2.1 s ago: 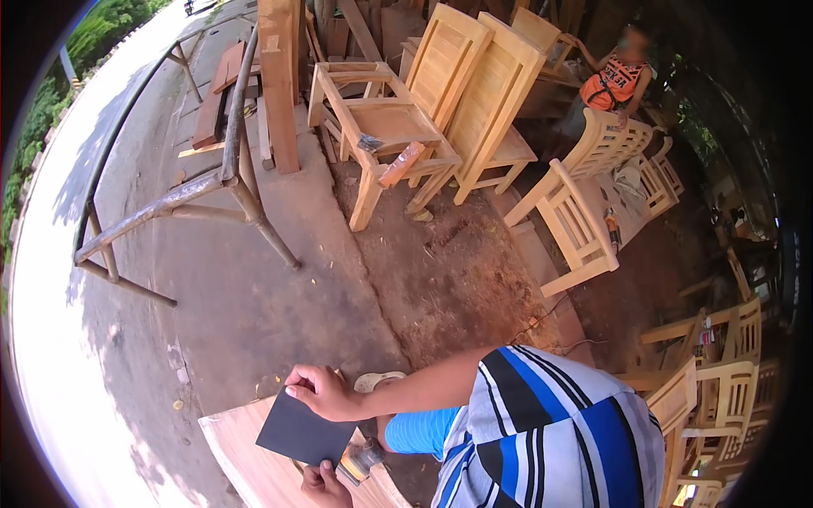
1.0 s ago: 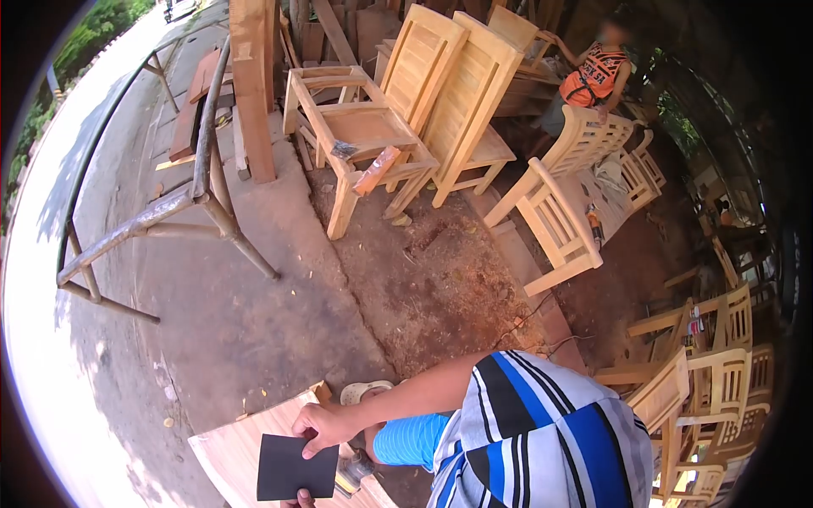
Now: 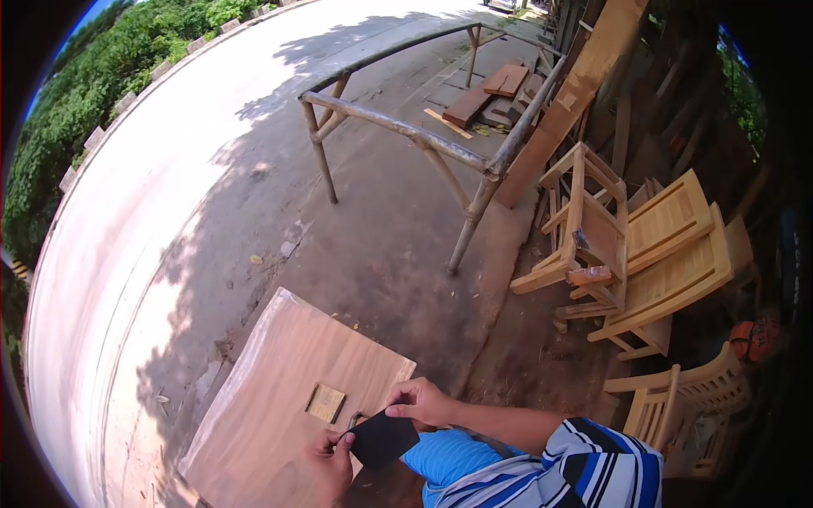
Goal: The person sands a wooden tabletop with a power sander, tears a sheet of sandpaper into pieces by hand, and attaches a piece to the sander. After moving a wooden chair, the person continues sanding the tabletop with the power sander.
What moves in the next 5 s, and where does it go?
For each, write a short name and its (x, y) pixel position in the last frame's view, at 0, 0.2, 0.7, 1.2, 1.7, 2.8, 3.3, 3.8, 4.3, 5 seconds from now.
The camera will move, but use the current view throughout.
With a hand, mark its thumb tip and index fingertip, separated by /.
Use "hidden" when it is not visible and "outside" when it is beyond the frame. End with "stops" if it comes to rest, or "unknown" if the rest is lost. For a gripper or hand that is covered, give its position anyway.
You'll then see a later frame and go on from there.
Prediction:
dark sandpaper sheet: (382, 438) (380, 441) (388, 443) (387, 438) (383, 434) (359, 452) (373, 463) (375, 461) (375, 467) (348, 450)
left hand: (350, 434)/(347, 442) (335, 437)/(335, 448) (325, 442)/(327, 448) (317, 457)/(319, 461) (311, 478)/(304, 477) (304, 506)/(296, 507) outside outside (325, 506)/(319, 506) (297, 484)/(296, 480)
right hand: (386, 412)/(386, 409) (377, 421)/(378, 415) (364, 424)/(360, 419) (347, 436)/(338, 427) (312, 448)/(318, 445) (306, 494)/(300, 490) (317, 500)/(312, 500) (325, 493)/(322, 491) (336, 489)/(335, 486) (369, 462)/(364, 417)

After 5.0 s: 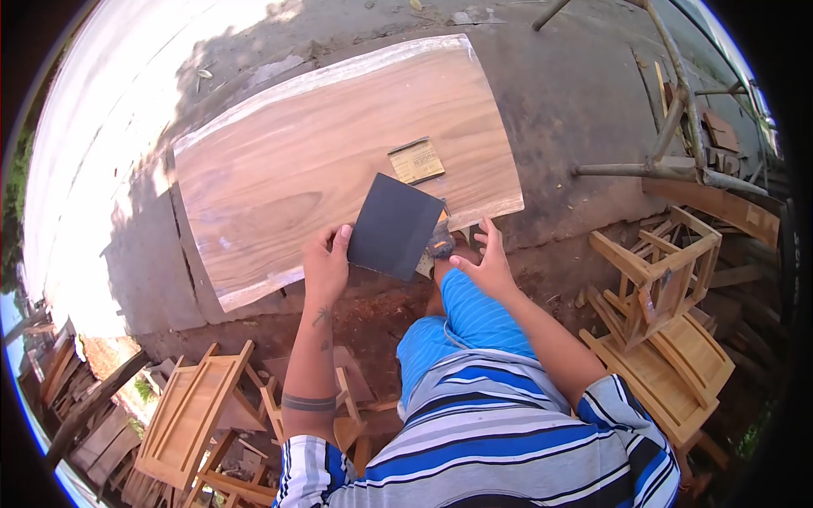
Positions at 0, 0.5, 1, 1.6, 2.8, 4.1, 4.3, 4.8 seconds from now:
dark sandpaper sheet: (395, 226) (351, 126) stops
grey and orange power sander: (441, 236) (422, 212) (412, 190) (421, 184) stops
left hand: (351, 233)/(346, 225) (368, 352)/(359, 348) (368, 364)/(368, 364) (416, 292)/(414, 295) (597, 365)/(592, 365) (588, 352)/(583, 349) (588, 347)/(583, 339) (516, 395)/(497, 397)
right hand: (449, 266)/(484, 217) (422, 235)/(444, 217) (429, 208)/(462, 206) (575, 349)/(566, 356) (493, 409)/(491, 405) (521, 432)/(513, 431) (533, 429)/(525, 427) (545, 411)/(537, 411)

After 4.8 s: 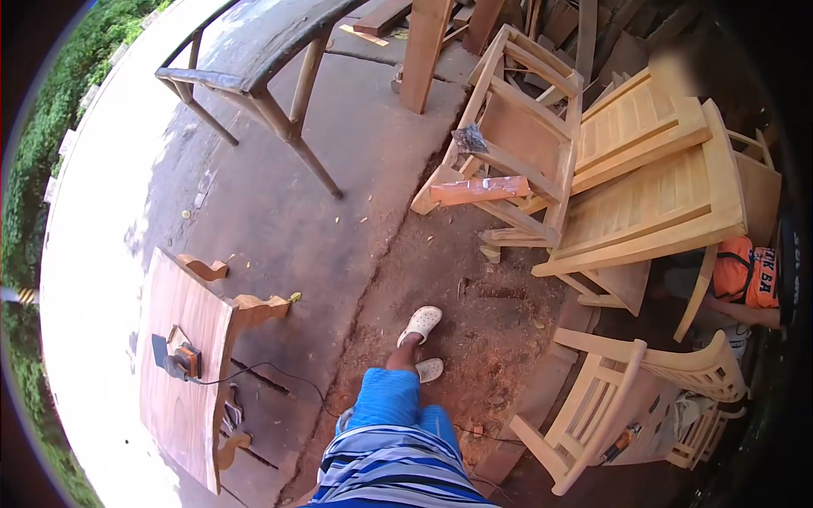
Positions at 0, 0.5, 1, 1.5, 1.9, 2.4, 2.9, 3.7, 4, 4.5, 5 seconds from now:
left hand: (316, 459)/(318, 467) (345, 349)/(341, 357) (472, 307)/(460, 309) (497, 353)/(484, 350) (517, 387)/(503, 379) (564, 402)/(547, 391) (578, 390)/(560, 377) (752, 340)/(756, 326) unknown
right hand: (489, 424)/(488, 427) (494, 418)/(491, 422) (484, 411)/(480, 415) (483, 414)/(479, 418) (504, 420)/(498, 423) (528, 438)/(521, 439) (534, 441)/(527, 442) (699, 495)/(701, 489) (700, 481)/(702, 472) (670, 451)/(669, 439) (661, 459)/(660, 448)

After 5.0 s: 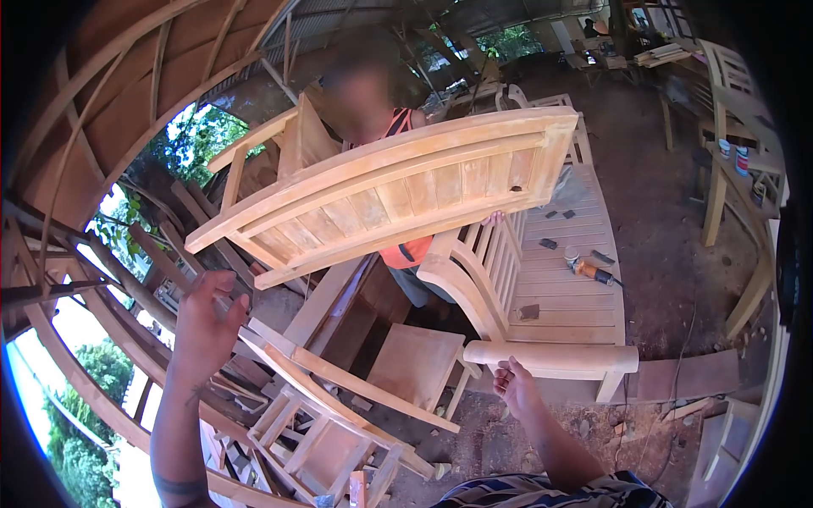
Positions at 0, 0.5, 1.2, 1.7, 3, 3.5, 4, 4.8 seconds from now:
high-backed wooden chair: (368, 190) (385, 206) (361, 271) (393, 282) hidden hidden outside (538, 485)
left hand: (241, 301)/(230, 278) (242, 254)/(230, 235) (218, 196)/(225, 213) (223, 187)/(238, 183) unknown
right hand: (513, 357)/(503, 366) (533, 344)/(520, 352) (513, 268)/(479, 264) (518, 296)/(501, 281) unknown

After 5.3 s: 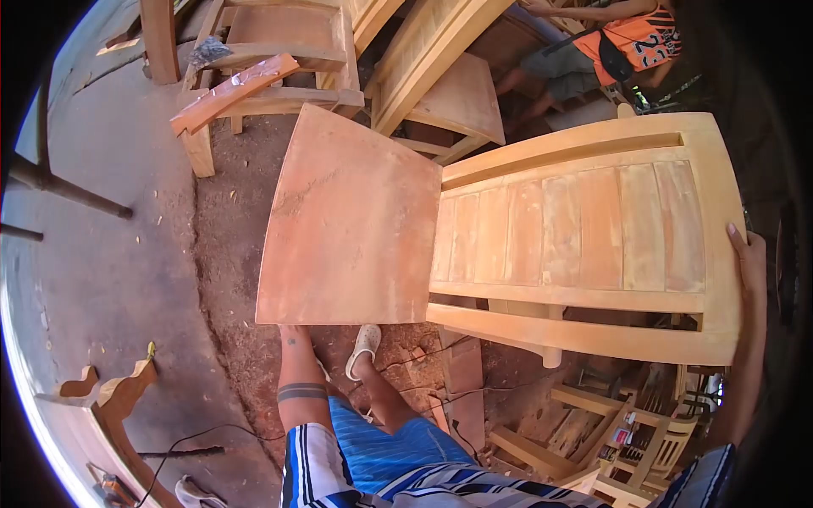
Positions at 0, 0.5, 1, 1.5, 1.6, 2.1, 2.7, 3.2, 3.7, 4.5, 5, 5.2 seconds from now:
left hand: (267, 287)/(277, 276) (283, 307)/(294, 310) (246, 409)/(251, 409) (288, 411)/(316, 386) (341, 379)/(379, 342) (209, 476)/(168, 421) outside outside outside unknown
right hand: (731, 225)/(727, 238) (691, 224)/(691, 226) (582, 345)/(561, 346) (526, 439)/(496, 347) outside/(479, 450) (170, 371)/(158, 396) (283, 333)/(289, 330) unknown

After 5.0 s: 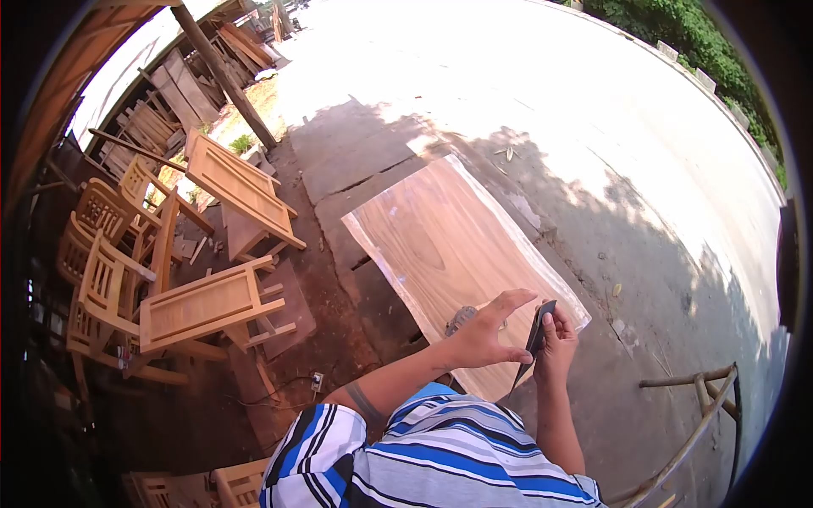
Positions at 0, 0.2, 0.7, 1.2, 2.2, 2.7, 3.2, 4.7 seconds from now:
dark sandpaper sheet: (536, 340) (534, 346) (540, 352) (528, 356) (513, 363) (511, 373) (513, 380) (507, 330)
left hand: (529, 360)/(535, 300) (536, 365)/(542, 307) (526, 334)/(529, 325) (536, 330)/(540, 327) (523, 345)/(523, 340) (530, 333)/(526, 336) (521, 338)/(513, 337) (481, 282)/(486, 286)
right hand: (547, 314)/(548, 306) (551, 315)/(551, 309) (593, 310)/(589, 308) (557, 337)/(558, 333) (531, 351)/(535, 348) (536, 339)/(539, 340) (541, 350)/(551, 356) (563, 322)/(553, 323)

